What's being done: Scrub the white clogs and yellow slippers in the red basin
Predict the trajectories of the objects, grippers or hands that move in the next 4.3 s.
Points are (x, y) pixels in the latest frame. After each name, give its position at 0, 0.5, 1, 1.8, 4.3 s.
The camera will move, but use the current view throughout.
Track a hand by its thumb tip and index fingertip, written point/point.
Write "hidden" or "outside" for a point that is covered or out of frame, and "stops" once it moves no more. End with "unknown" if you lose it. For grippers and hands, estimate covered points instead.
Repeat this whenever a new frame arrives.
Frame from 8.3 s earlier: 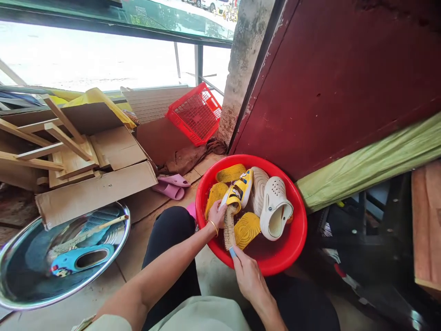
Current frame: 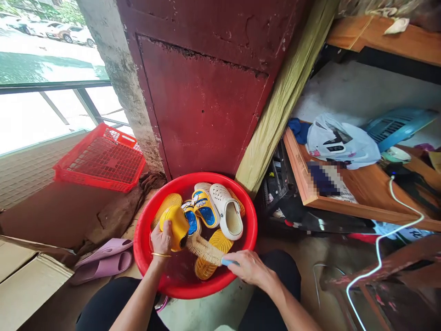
scrub brush with blue handle: (208, 252) (224, 218) (241, 206) (222, 216) (195, 223)
yellow slipper: (175, 226) (190, 212) (199, 197) (193, 202) (193, 202)
yellow clog with teal insole: (213, 255) (213, 255) (213, 255) (214, 247) (178, 235)
left hand: (168, 220)/(172, 223) (215, 230)/(207, 206) (208, 190)/(201, 187) (202, 265)/(206, 237) (186, 244)/(175, 227)
right hand: (230, 266)/(223, 263) (237, 237)/(231, 231) (247, 227)/(241, 221) (232, 238)/(228, 231) (209, 246)/(204, 235)

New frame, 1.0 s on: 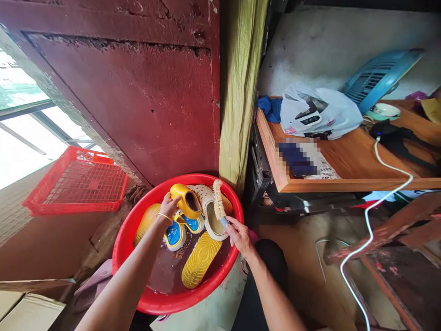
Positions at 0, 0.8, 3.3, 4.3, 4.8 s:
scrub brush with blue handle: (220, 204) (202, 219) (174, 232) (182, 237) (186, 240)
yellow slipper: (186, 200) (174, 209) stops
yellow clog with teal insole: (201, 259) (196, 253) (159, 248) (176, 267) (185, 267)
left hand: (182, 195)/(176, 192) (187, 273)/(190, 243) (164, 257)/(153, 241) (173, 257)/(168, 248) (176, 252)/(176, 254)
right hand: (227, 225)/(223, 219) (215, 239)/(211, 232) (191, 253)/(186, 242) (203, 254)/(196, 243) (205, 255)/(198, 247)

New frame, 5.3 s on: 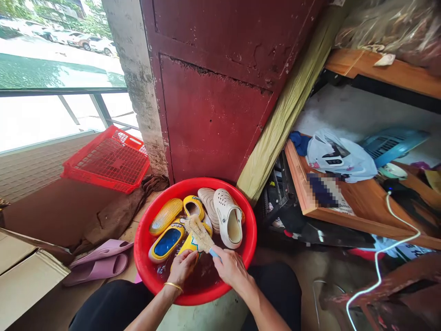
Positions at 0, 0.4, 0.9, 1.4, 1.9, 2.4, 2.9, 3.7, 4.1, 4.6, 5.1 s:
scrub brush with blue handle: (202, 237) (209, 242) (210, 230) (189, 240) (203, 233) (236, 230) (236, 230) (237, 230) (201, 222) (193, 247) (193, 223)
yellow slipper with green charm: (166, 215) (166, 215) (166, 215) (166, 215) (166, 215) (166, 215) (172, 210) (173, 210) (182, 223) (178, 229) (180, 237)
yellow clog with teal insole: (194, 243) (181, 227) (176, 233) (195, 234) (177, 231) (206, 200) (204, 236) stops
left hand: (200, 252)/(194, 256) (187, 235)/(185, 237) (188, 233)/(190, 229) (197, 248)/(200, 249) (195, 244)/(196, 239) (208, 199)/(208, 202) (171, 222)/(162, 213) (177, 216)/(161, 206) (185, 242)/(175, 220) (179, 233)/(172, 223) (169, 230)/(178, 231)
right hand: (218, 257)/(211, 250) (228, 267)/(221, 253) (227, 257)/(221, 244) (213, 263)/(205, 248) (223, 262)/(217, 247) (247, 257)/(243, 245) (245, 256)/(242, 243) (245, 257)/(241, 244) (217, 249)/(212, 235) (208, 274)/(199, 267) (203, 239)/(198, 237)

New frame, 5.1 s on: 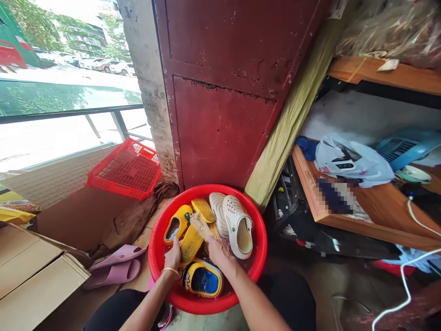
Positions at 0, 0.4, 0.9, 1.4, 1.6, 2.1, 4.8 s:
scrub brush with blue handle: (203, 229) (198, 245) (204, 247) (211, 239) (200, 265) (209, 246) (218, 221)
yellow slipper with green charm: (191, 243) (190, 242) (197, 246) (199, 248) (202, 241) (199, 250) (208, 243)
left hand: (181, 235)/(190, 237) (180, 234)/(191, 237) (200, 253)/(197, 234) (185, 235)/(194, 231) (175, 233)/(197, 231) (203, 242)/(201, 231) (209, 254)/(212, 233)
right hand: (214, 245)/(209, 243) (216, 269)/(210, 263) (219, 270)/(212, 256) (225, 270)/(218, 255) (221, 304)/(211, 281) (224, 274)/(216, 264) (230, 250)/(226, 240)

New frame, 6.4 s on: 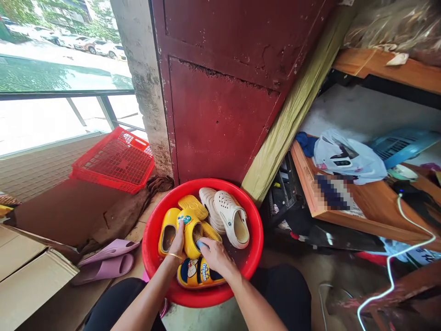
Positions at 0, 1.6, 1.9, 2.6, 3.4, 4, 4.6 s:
scrub brush with blue handle: (199, 239) (201, 236) (207, 252) (235, 207) (230, 215) (209, 235) (211, 244)
yellow slipper with green charm: (192, 233) (192, 229) (189, 221) (188, 224) (199, 212) (191, 227) (196, 233)
left hand: (185, 221)/(197, 223) (188, 220)/(198, 221) (183, 214)/(186, 214) (177, 215)/(191, 213) (201, 223)/(188, 209) (179, 213)/(196, 219) (197, 227)/(201, 229)
right hand: (204, 247)/(197, 247) (205, 243)/(199, 242) (228, 264)/(220, 267) (237, 233)/(235, 221) (237, 236)/(233, 226) (231, 242)/(225, 235) (229, 252)/(224, 245)

